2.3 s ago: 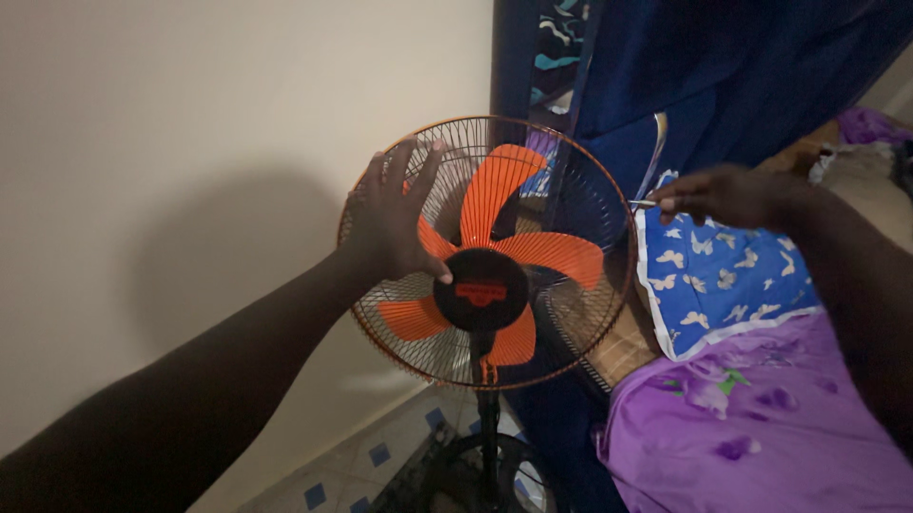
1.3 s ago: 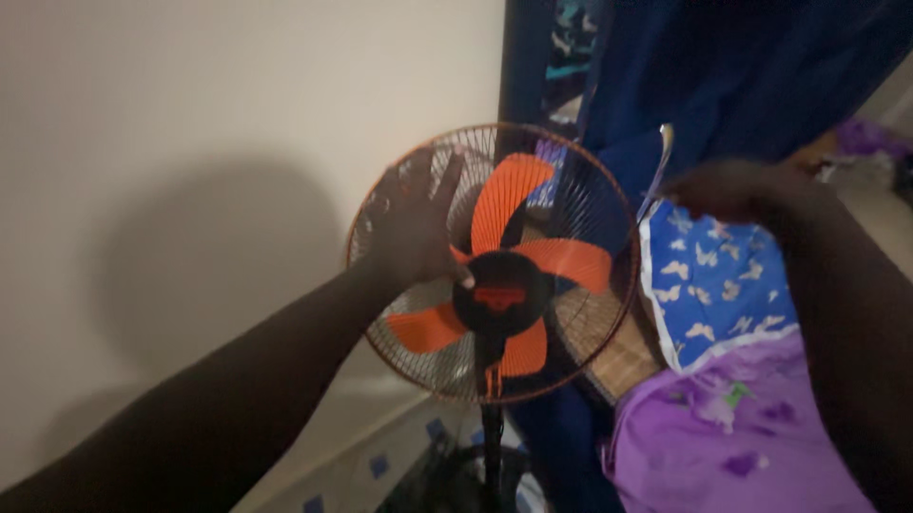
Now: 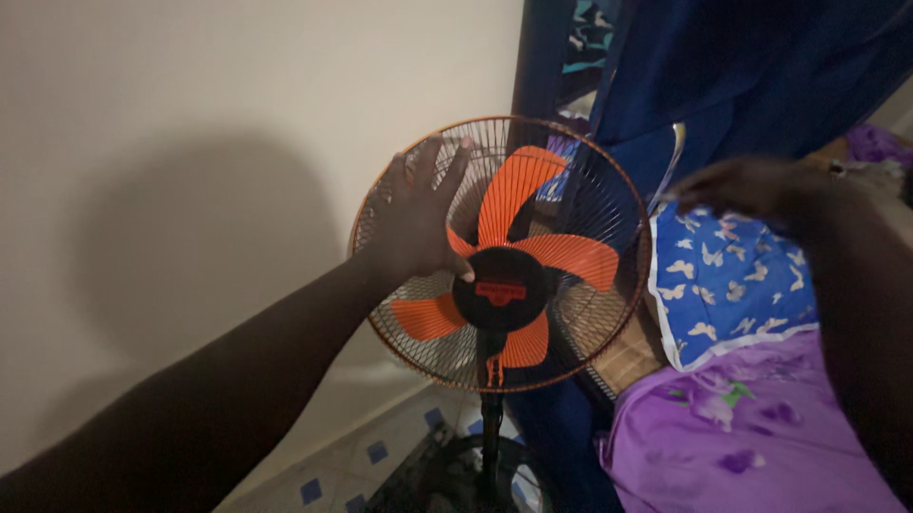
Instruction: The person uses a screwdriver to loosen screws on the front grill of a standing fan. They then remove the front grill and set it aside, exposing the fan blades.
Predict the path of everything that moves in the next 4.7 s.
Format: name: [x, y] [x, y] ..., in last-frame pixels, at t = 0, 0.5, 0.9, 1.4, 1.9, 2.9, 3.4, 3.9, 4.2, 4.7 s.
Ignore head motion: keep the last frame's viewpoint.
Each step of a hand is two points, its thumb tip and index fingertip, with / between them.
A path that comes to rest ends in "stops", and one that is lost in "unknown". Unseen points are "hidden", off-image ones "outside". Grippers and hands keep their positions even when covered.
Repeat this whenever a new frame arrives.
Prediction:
small silver screwdriver: [669, 198] [657, 211] [664, 225] [671, 242] [678, 257] [670, 289] [658, 291] [665, 296] hidden hidden
black wire front grill: [499, 278] [501, 279] [500, 278] [512, 280] [511, 281] [513, 289] [504, 277] [516, 285] [516, 292] [521, 285]
standing fan with orange blades: [495, 295] [495, 295] [495, 295] [495, 295] [495, 295] [495, 295] [484, 307] [468, 327] [458, 341] [455, 339]
orange grill retaining ring: [501, 254] [501, 254] [495, 256] [508, 260] [506, 262] [508, 267] [492, 258] [488, 272] [480, 284] [481, 278]
left hand: [468, 283]/[467, 147] [470, 282]/[470, 146] [478, 281]/[488, 158] [509, 277]/[509, 146] [509, 276]/[505, 147] [464, 272]/[401, 167] [423, 268]/[349, 234] [395, 297]/[342, 270] [385, 318]/[350, 307] [360, 341]/[361, 319]
right hand: [684, 199]/[670, 197] [672, 211]/[661, 208] [652, 229]/[647, 224] [663, 223]/[653, 215] [664, 269]/[663, 278] [642, 296]/[635, 299] [622, 317]/[620, 304] [641, 341]/[626, 326] [627, 348]/[612, 330] [612, 336]/[608, 325]

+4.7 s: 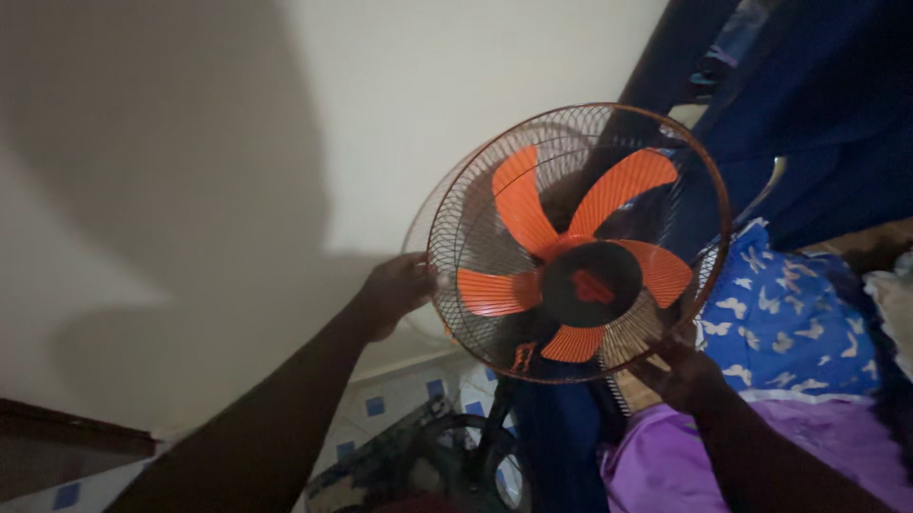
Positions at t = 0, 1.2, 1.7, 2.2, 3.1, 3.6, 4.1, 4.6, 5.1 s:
small silver screwdriver: hidden [606, 359] hidden hidden hidden hidden [776, 185] [763, 194] [751, 194]
black wire front grill: [588, 272] [575, 253] [572, 254] [575, 267] [575, 265] [586, 256] stops
standing fan with orange blades: [559, 282] [543, 260] [544, 260] [557, 271] [559, 273] stops
orange grill retaining ring: [579, 242] [556, 215] [564, 223] [573, 236] [587, 238] [595, 233] stops
left hand: [435, 275]/[434, 258] [412, 211]/[417, 195] [520, 173]/[490, 93] [564, 230]/[574, 105] [544, 249]/[486, 136] stops
right hand: [655, 348]/[651, 338] [604, 355]/[586, 348] [566, 376]/[568, 366] [580, 366]/[571, 362] [588, 378]/[579, 358] [728, 327]/[725, 320] [768, 196]/[754, 206] [780, 206]/[762, 213] [769, 204]/[748, 202]

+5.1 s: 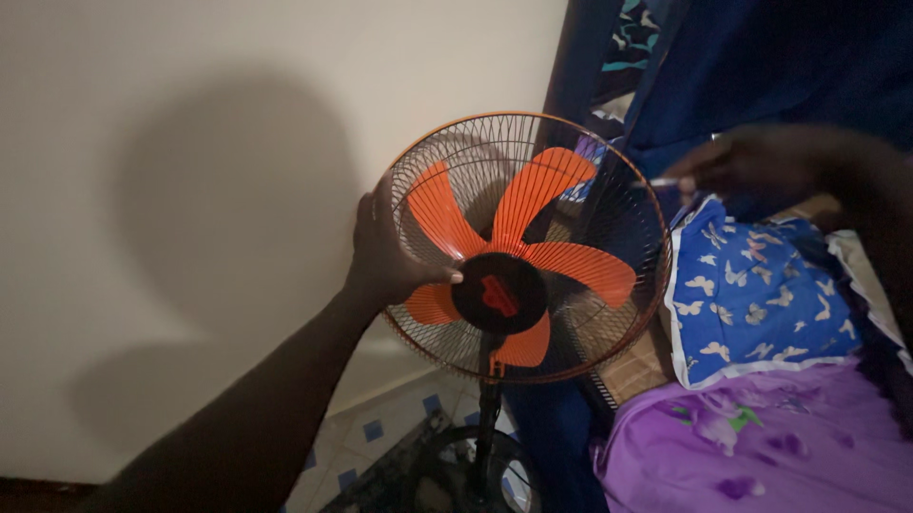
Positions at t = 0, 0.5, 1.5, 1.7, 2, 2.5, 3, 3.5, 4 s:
small silver screwdriver: [665, 182] hidden hidden [641, 144] [669, 148] [704, 205] [694, 214] [678, 227] hidden
left hand: [461, 279]/[384, 173] [463, 274]/[385, 172] [472, 265]/[389, 173] stops
right hand: [680, 192]/[666, 189] [658, 201]/[652, 189] [625, 159]/[637, 166] [623, 160]/[623, 162] [636, 168]/[635, 162] [665, 211]/[660, 214] [694, 230]/[686, 220] [692, 228]/[672, 224] [676, 220]/[664, 217]

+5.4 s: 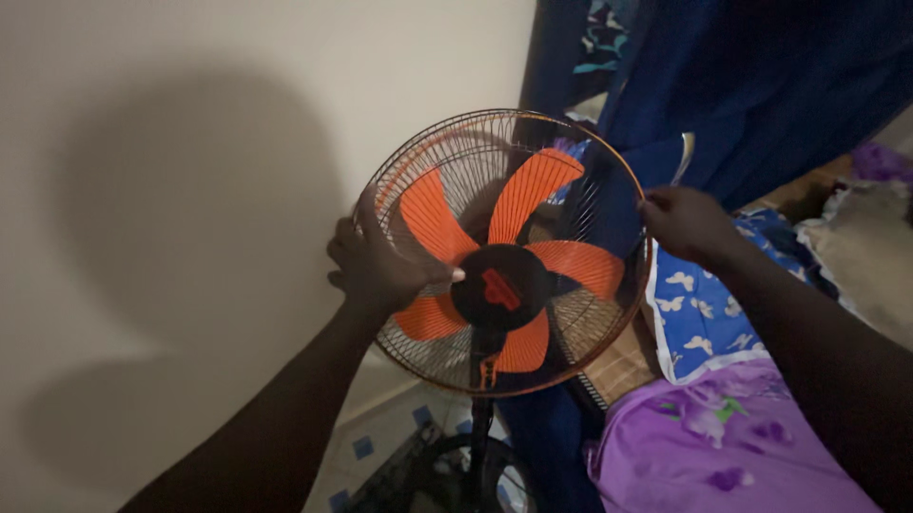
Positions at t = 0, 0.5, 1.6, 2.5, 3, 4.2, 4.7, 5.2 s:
small silver screwdriver: hidden [661, 223] hidden hidden hidden [611, 417] [605, 407] [583, 399]
black wire front grill: [502, 275] [506, 271] [506, 281] [510, 281] [505, 276] [525, 273] [528, 274] [531, 267]
orange grill retaining ring: [506, 252] [502, 245] [505, 251] [500, 256] [511, 242] [491, 268] [428, 317] [428, 317]
left hand: [463, 268]/[365, 187] [467, 269]/[374, 177] [476, 279]/[394, 178] [478, 278]/[396, 180] [471, 268]/[399, 171] [435, 206]/[371, 184] [442, 228]/[394, 202] [454, 233]/[390, 169]
right hand: [641, 201]/[641, 204] [646, 233]/[637, 229] [632, 320]/[641, 297] [627, 318]/[597, 329] [624, 323]/[604, 324] [647, 330]/[611, 343] [643, 321]/[604, 339] [614, 322]/[593, 339]

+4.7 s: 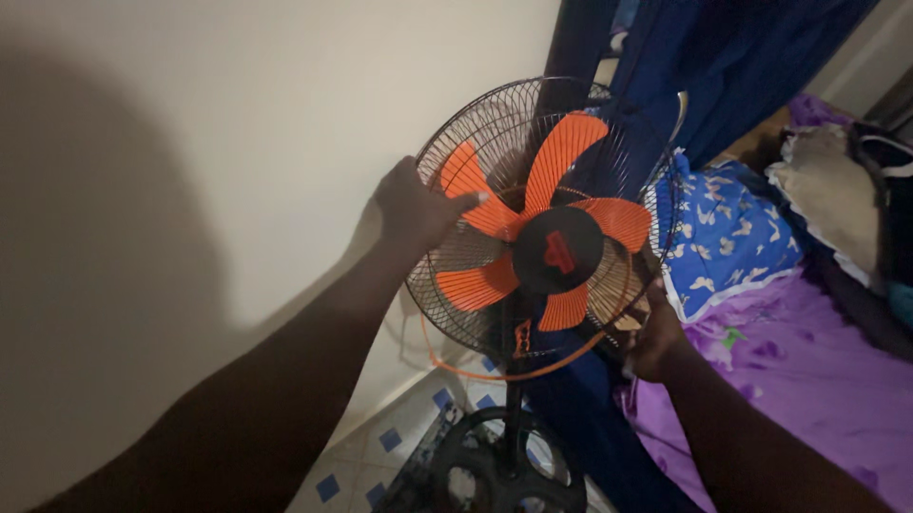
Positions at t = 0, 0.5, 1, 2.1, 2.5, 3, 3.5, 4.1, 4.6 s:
small silver screwdriver: [629, 362] [607, 358] [589, 381] hidden hidden [695, 236] [575, 159] [504, 190] [554, 196]
black wire front grill: [553, 242] [557, 235] [536, 225] [532, 230] [532, 232] [549, 250] [429, 381] [371, 386] [335, 378]
standing fan with orange blades: [528, 256] [531, 252] [518, 243] [523, 245] [523, 245] [523, 245] [484, 224] [489, 213] [512, 215]
orange grill retaining ring: [526, 284] [526, 284] [526, 284] [526, 284] [526, 284] [526, 284] [526, 284] [471, 265] [465, 260]
left hand: [482, 200]/[423, 180] [494, 203]/[423, 145] [461, 171]/[408, 136] [459, 175]/[408, 146] [459, 178]/[407, 146] [477, 202]/[429, 169] [400, 350]/[389, 271] [388, 369]/[386, 293] [361, 365]/[357, 303]
right hand: [657, 277]/[618, 300] [630, 281]/[607, 302] [581, 336]/[570, 345] [705, 293]/[702, 264] [714, 278]/[724, 237] [674, 255]/[661, 244] [557, 201]/[554, 199] [487, 210]/[496, 189] [520, 213]/[538, 205]

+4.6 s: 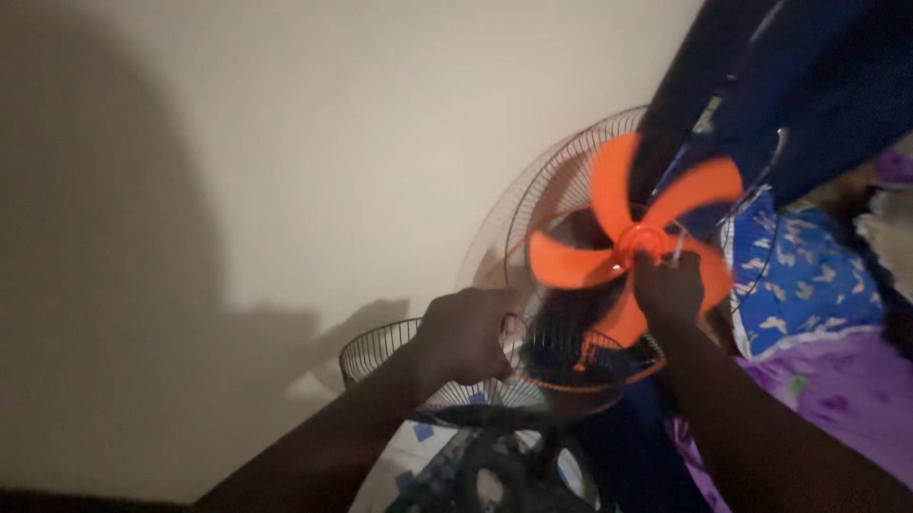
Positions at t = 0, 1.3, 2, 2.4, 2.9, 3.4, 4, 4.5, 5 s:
small silver screwdriver: [678, 249] [785, 334] [756, 424] [753, 445] [779, 509] outside outside outside outside
black wire front grill: [485, 392] [496, 368] [452, 410] [455, 471] outside outside outside outside outside
standing fan with orange blades: [635, 262] [649, 316] [641, 428] [654, 486] outside outside outside outside outside
orange grill retaining ring: [606, 299] [615, 332] [601, 416] [625, 471] outside outside [574, 510] [546, 485] outside
left hand: [512, 385]/[512, 324] [539, 236]/[518, 230] [526, 323]/[514, 317] [518, 362]/[519, 351] [520, 397]/[513, 386] [506, 447]/[471, 365] [412, 496]/[399, 463] [364, 508]/[352, 489] outside
right hand: [637, 261]/[658, 256] [748, 334]/[738, 345] [728, 405]/[709, 408] [719, 436]/[705, 437] [744, 495]/[726, 497] outside outside outside outside

